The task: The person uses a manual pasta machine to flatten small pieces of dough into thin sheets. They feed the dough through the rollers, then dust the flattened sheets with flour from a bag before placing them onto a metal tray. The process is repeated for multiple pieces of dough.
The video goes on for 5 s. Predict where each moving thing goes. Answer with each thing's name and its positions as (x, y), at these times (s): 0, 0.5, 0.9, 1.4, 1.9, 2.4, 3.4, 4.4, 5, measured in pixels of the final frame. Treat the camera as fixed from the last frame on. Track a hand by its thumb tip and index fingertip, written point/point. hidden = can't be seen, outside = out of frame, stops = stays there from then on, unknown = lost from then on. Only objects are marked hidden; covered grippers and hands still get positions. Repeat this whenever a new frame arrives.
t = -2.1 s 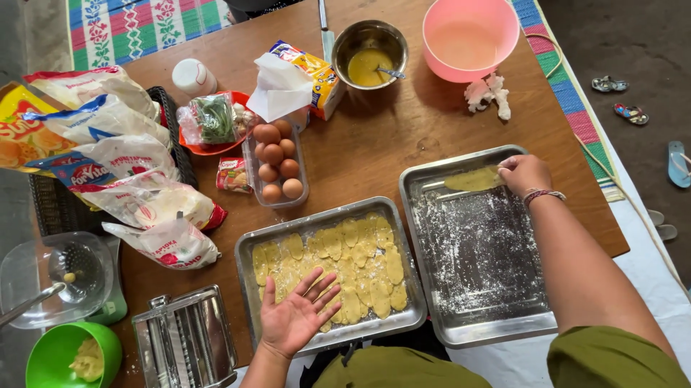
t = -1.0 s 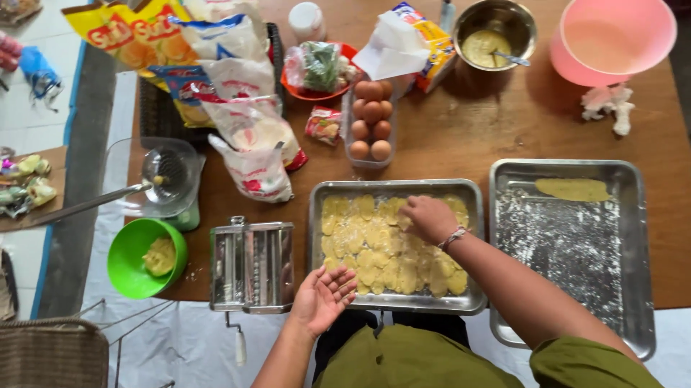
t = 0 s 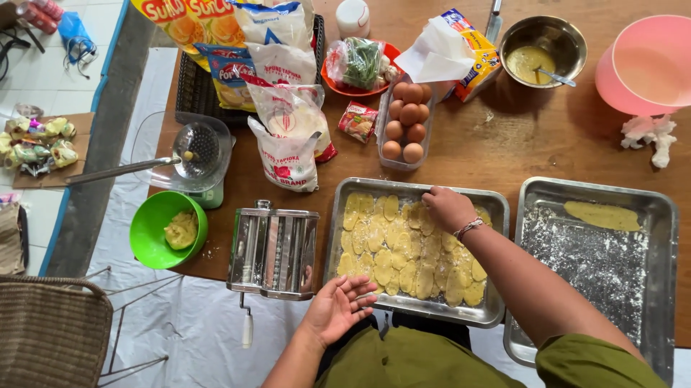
steel pasta machine with hand crank: (273, 252) (273, 252) (273, 252) (273, 252) (286, 245) (260, 257) (197, 285) (271, 248) (264, 249)
flat oval dough piece: hidden (429, 217) (336, 230) (255, 246) (264, 241) (264, 246) (270, 240) stops
left hand: (346, 276)/(368, 279) (352, 289)/(376, 290) (309, 301)/(331, 311) (269, 323)/(265, 315) (270, 321)/(272, 320) (232, 327)/(236, 329) (249, 367)/(253, 376) (232, 243)/(252, 250) (253, 217)/(272, 232)
right hand: (429, 205)/(434, 207) (432, 216)/(424, 213) (339, 227)/(330, 228) (252, 243)/(247, 237) (263, 238)/(262, 233) (263, 248)/(263, 245) (260, 266)/(265, 270) (284, 322)/(289, 333) (228, 322)/(231, 332)

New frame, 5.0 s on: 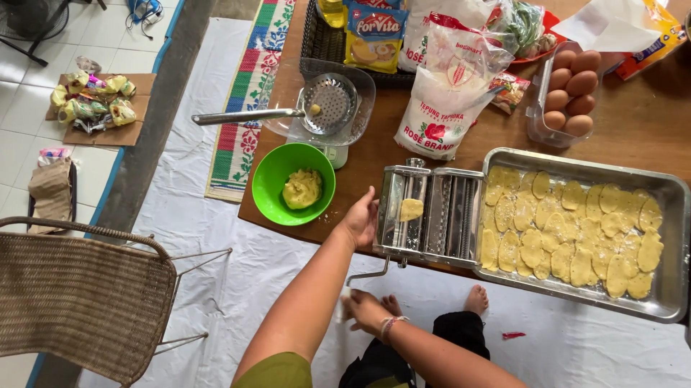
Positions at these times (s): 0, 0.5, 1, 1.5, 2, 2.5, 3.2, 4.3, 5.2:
flat oval dough piece: (410, 209) (410, 209) (410, 209) (410, 209) (410, 209) (410, 209) (374, 217) (367, 188) (399, 199)
left hand: (373, 186)/(395, 204) (380, 186)/(403, 201) (389, 195)/(408, 206) (391, 194)/(404, 205) (384, 199)/(392, 206) (386, 198)/(386, 205) (385, 211)/(389, 203) (369, 190)/(374, 179) (394, 197)/(400, 193)
right hand: (344, 296)/(342, 307) (343, 331)/(337, 332) (435, 334)/(427, 335) (409, 315)/(404, 319) (341, 300)/(341, 304) (327, 327)/(324, 335) (436, 331)/(425, 333) (322, 318)/(317, 322) (413, 316)/(406, 324)

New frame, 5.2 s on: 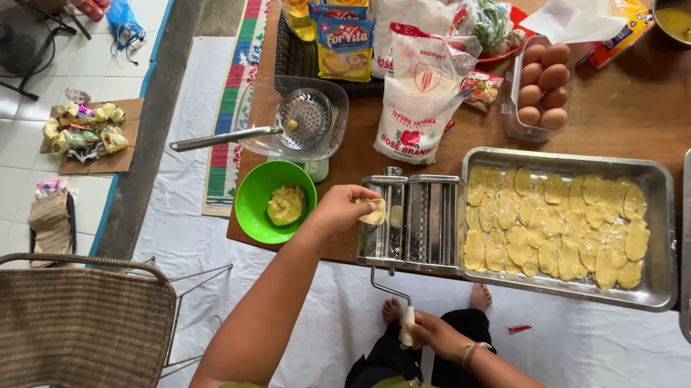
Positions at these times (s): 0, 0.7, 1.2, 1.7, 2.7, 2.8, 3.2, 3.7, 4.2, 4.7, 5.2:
flat oval dough piece: (373, 211) (373, 215) (380, 214) (384, 213) (383, 218) (385, 218) (389, 219) (393, 220) stops
left hand: (374, 207)/(380, 201) (378, 210)/(383, 205) (383, 213)/(389, 190) (386, 211)/(392, 204) (382, 217)/(386, 211) (387, 216)/(391, 209) (407, 216)/(408, 204) (411, 221)/(412, 204) (341, 180)/(346, 184) (373, 203)/(387, 218) (378, 210)/(385, 216)
right hand: (407, 322)/(402, 331) (359, 314)/(359, 321) (317, 320)/(317, 328) (310, 328)/(308, 334) (429, 342)/(420, 348) (423, 334)/(416, 340) (376, 317)/(382, 327) (319, 325)/(315, 331) (321, 354)/(319, 349) (407, 364)/(408, 362) (414, 333)/(408, 330)

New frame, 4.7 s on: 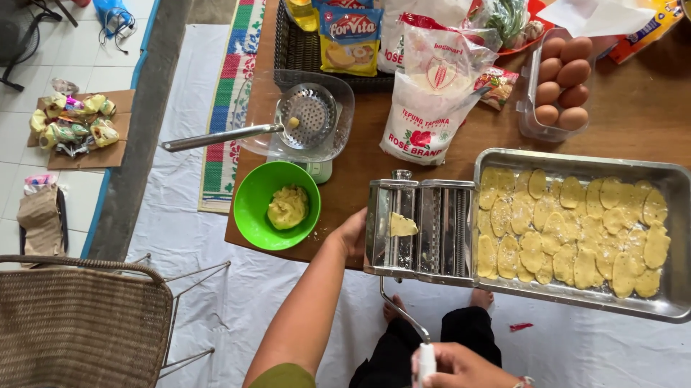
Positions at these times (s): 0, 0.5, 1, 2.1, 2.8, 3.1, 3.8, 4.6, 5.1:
flat oval dough piece: (402, 225) (402, 225) (402, 225) (364, 226) (356, 224) (353, 224) (359, 222) (354, 217) (374, 262)
left hand: (377, 206)/(392, 222) (383, 213)/(390, 220) (373, 220)/(371, 222) (366, 213)/(361, 213) (354, 215)/(350, 216) (350, 215)/(348, 217) (371, 223)/(356, 221) (368, 221)/(354, 220) (365, 258)/(357, 258)
right hand: (416, 381)/(417, 378) (420, 342)/(414, 339) (358, 327)/(369, 332) (406, 380)/(406, 382) (378, 330)/(382, 332) (334, 332)/(341, 334) (419, 383)/(419, 377) (381, 333)/(392, 292) (416, 268)/(374, 260)

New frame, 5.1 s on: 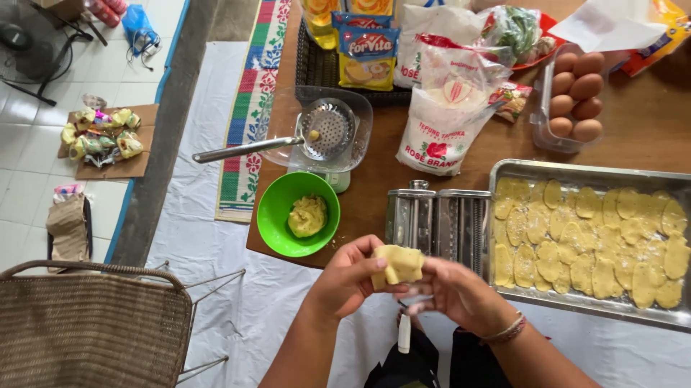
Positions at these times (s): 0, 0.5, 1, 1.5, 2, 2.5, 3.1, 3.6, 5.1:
flat oval dough piece: (396, 265) (510, 263) outside outside outside outside outside stops
left hand: (387, 262)/(378, 262) (493, 271)/(489, 261) (672, 273)/(659, 262) (676, 275)/(643, 260) (574, 326)/(558, 321) (507, 328)/(497, 322) (492, 327)/(486, 322) (512, 322)/(502, 321) (367, 321)/(368, 315)
right hand: (437, 271)/(393, 265) (554, 258)/(551, 251) outside outside outside outside outside outside (533, 217)/(530, 214)

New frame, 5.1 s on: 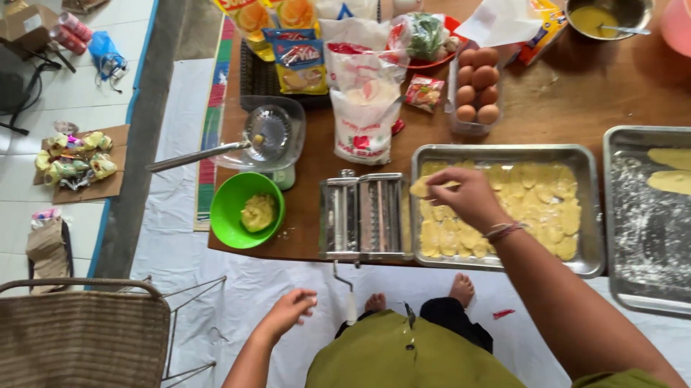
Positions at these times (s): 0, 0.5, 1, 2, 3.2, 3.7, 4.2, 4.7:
steel pasta machine with hand crank: (364, 217) (364, 217) (362, 218) (363, 220) (374, 220) (369, 219) (367, 216) (380, 221)
small flat dough piece: (421, 188) (345, 218) (345, 216) (345, 216) (345, 216) (345, 216) (345, 216) hidden
left hand: (314, 300)/(317, 296) (324, 225)/(327, 227) (347, 215)/(340, 207) (326, 201)/(326, 187) (340, 200)/(356, 209) (340, 202)/(348, 212) (343, 210)/(348, 217) (338, 216)/(340, 212)
right hand: (427, 189)/(426, 187) (348, 218)/(344, 214) (354, 253)/(358, 254) (297, 323)/(303, 328) (362, 322)/(362, 326) (287, 333)/(288, 335) (366, 356)/(359, 354) (366, 323)/(365, 325)

